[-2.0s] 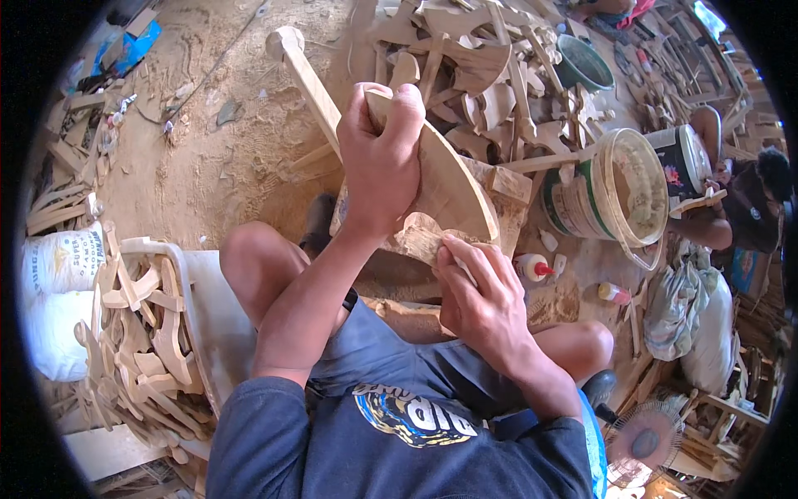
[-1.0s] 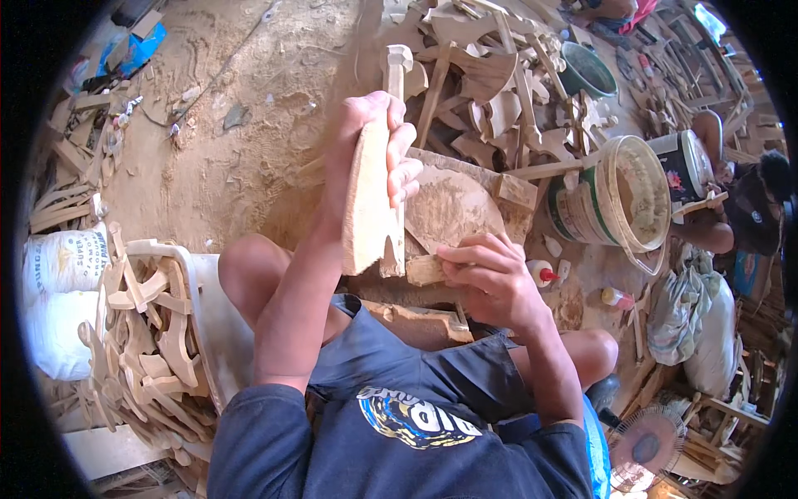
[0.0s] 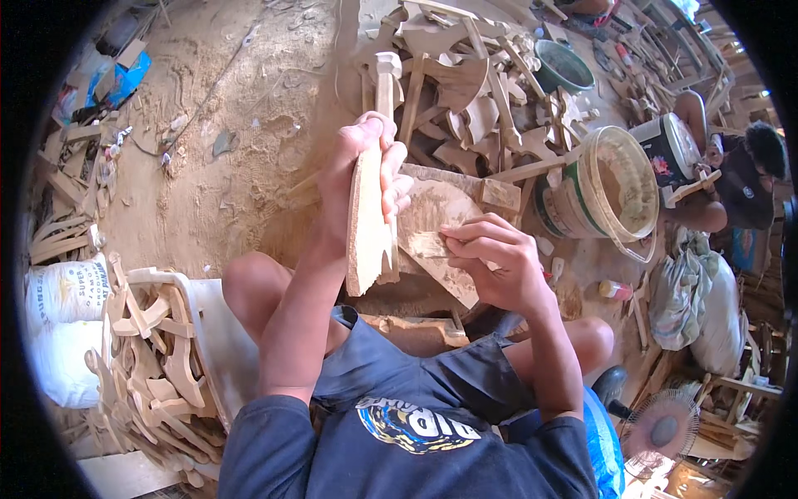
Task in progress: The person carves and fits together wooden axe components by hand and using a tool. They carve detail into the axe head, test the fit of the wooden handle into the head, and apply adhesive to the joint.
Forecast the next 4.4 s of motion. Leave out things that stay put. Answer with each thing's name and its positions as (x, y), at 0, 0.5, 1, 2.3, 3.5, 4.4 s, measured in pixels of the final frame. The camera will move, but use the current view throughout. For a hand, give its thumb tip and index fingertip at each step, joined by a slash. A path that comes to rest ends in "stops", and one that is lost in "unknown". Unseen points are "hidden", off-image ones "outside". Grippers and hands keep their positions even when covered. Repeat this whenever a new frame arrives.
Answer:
wooden axe: (377, 193) (380, 202) (411, 251) (457, 49) (300, 85) (286, 145)
small flat putty scraper: (435, 246) (436, 279) (473, 244) (575, 207) (537, 209) (502, 208)
left hand: (367, 117)/(386, 141) (359, 121)/(386, 146) (378, 124)/(415, 167) (451, 191)/(434, 152) (320, 110)/(329, 135) (288, 118)/(280, 146)
right hand: (458, 265)/(453, 258) (464, 286)/(460, 275) (479, 245)/(467, 203) (547, 196)/(534, 197) (517, 217)/(521, 220) (497, 231)/(496, 198)

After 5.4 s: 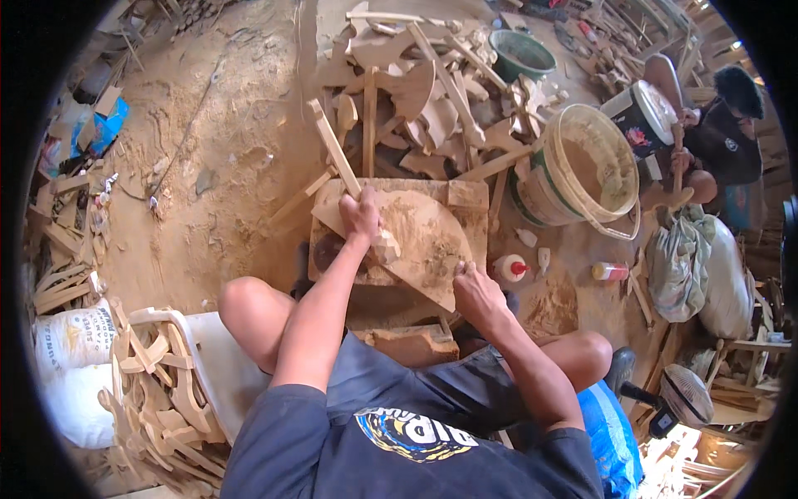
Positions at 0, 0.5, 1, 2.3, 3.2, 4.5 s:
wooden axe: (347, 177) (362, 177) stops
small flat putty scraper: (461, 268) (413, 280) (401, 275) (404, 268) (398, 269) (398, 258)
right hand: (463, 287)/(465, 276) (419, 298)/(420, 279) (406, 295)/(410, 278) (409, 294)/(413, 270) (404, 292)/(408, 274) (405, 279)/(409, 261)

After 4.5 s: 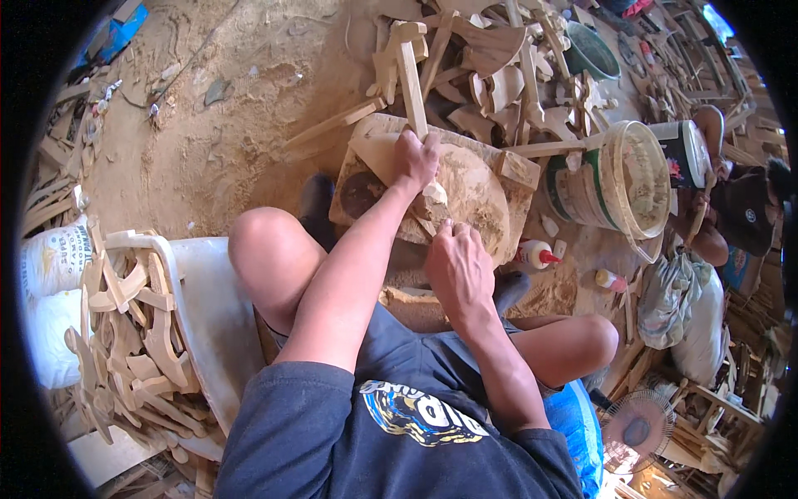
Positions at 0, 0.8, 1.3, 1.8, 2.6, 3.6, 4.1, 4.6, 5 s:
small flat putty scraper: (441, 218) (439, 210) (440, 212) (481, 225) (468, 230) (434, 213) (435, 219) stops
right hand: (444, 244)/(451, 224) (444, 241)/(450, 221) (442, 237)/(448, 223) (475, 246)/(485, 226) (474, 249)/(479, 233) (439, 248)/(447, 223) (442, 256)/(447, 228) stops

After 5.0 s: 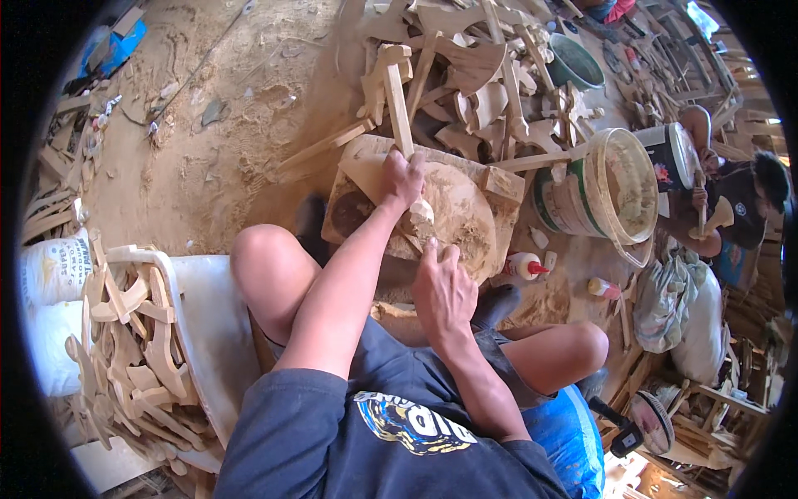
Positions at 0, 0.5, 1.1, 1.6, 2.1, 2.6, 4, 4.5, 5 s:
wooden axe: (400, 130) (397, 132) (398, 131) (396, 131) (399, 129) (408, 119) (410, 59) (414, 62) (367, 58)
small flat putty scraper: (426, 237) (421, 228) (427, 251) (422, 244) (452, 237) (550, 177) (458, 255) (459, 253) (536, 226)
left hand: (420, 152)/(413, 161) (419, 150)/(414, 170) (419, 151)/(415, 169) (419, 152)/(414, 167) (419, 150)/(415, 171) (415, 136)/(417, 148) (446, 88)/(426, 97) (449, 90)/(429, 99) (401, 66)/(373, 91)
right hand: (433, 268)/(437, 243) (428, 259)/(431, 236) (433, 281)/(435, 255) (430, 278)/(431, 252) (448, 255)/(455, 233) (552, 215)/(561, 182) (463, 276)/(471, 255) (470, 275)/(477, 257) (527, 258)/(549, 233)

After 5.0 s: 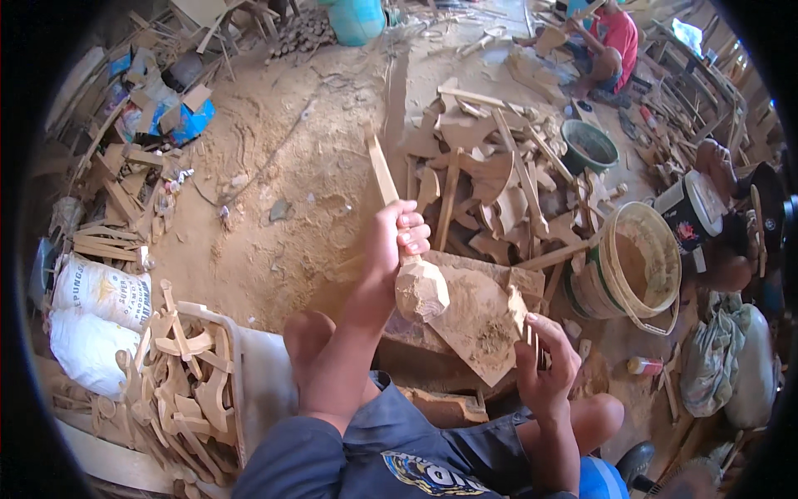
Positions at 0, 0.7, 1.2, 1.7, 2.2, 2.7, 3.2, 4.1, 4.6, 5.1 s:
wooden axe: (389, 196) (386, 192) (378, 191) (368, 191) stops
small flat putty scraper: (520, 314) (463, 332) (482, 334) (488, 327) (463, 331) (462, 332) (461, 332) (449, 332) stops
left hand: (413, 200)/(395, 221) (414, 200)/(398, 222) (409, 199)/(396, 219) (398, 200)/(384, 223) (405, 201)/(394, 219) (399, 200)/(387, 218) (400, 201)/(386, 217) (399, 201)/(386, 219) (394, 199)/(382, 218) (403, 201)/(386, 218)
right hand: (516, 341)/(528, 318) (469, 354)/(473, 333) (489, 351)/(479, 371) (491, 344)/(479, 353) (472, 355)/(477, 328) (476, 354)/(478, 331) (474, 352)/(473, 330) (456, 348)/(461, 328) stops

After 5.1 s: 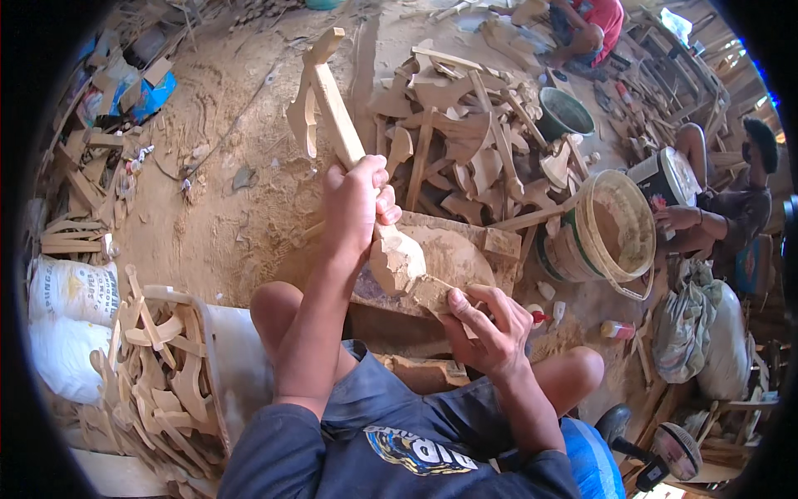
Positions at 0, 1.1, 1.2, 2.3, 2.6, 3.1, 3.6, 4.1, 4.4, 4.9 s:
wooden axe: (348, 143) (351, 145) (353, 138) (378, 170) (382, 169) (373, 153) (389, 159) (381, 160) stops
small flat putty scraper: (438, 296) (498, 278) (501, 273) (462, 299) (460, 298) (477, 284) (441, 299) (456, 301) (444, 308) (450, 310)
left hand: (384, 156)/(366, 174) (352, 146)/(357, 171) (359, 148)/(366, 172) (404, 178)/(402, 194) (405, 178)/(404, 194) (403, 176)/(393, 173) (412, 193)/(403, 182) (405, 189)/(394, 180) (409, 186)/(398, 178) (401, 185)/(390, 175)
right hand: (446, 314)/(449, 293) (496, 301)/(506, 279) (501, 299)/(511, 277) (466, 316)/(473, 301) (463, 312)/(470, 299) (475, 309)/(483, 286) (451, 313)/(451, 289) (461, 309)/(477, 303) (450, 324)/(452, 322) (459, 319)/(465, 311)

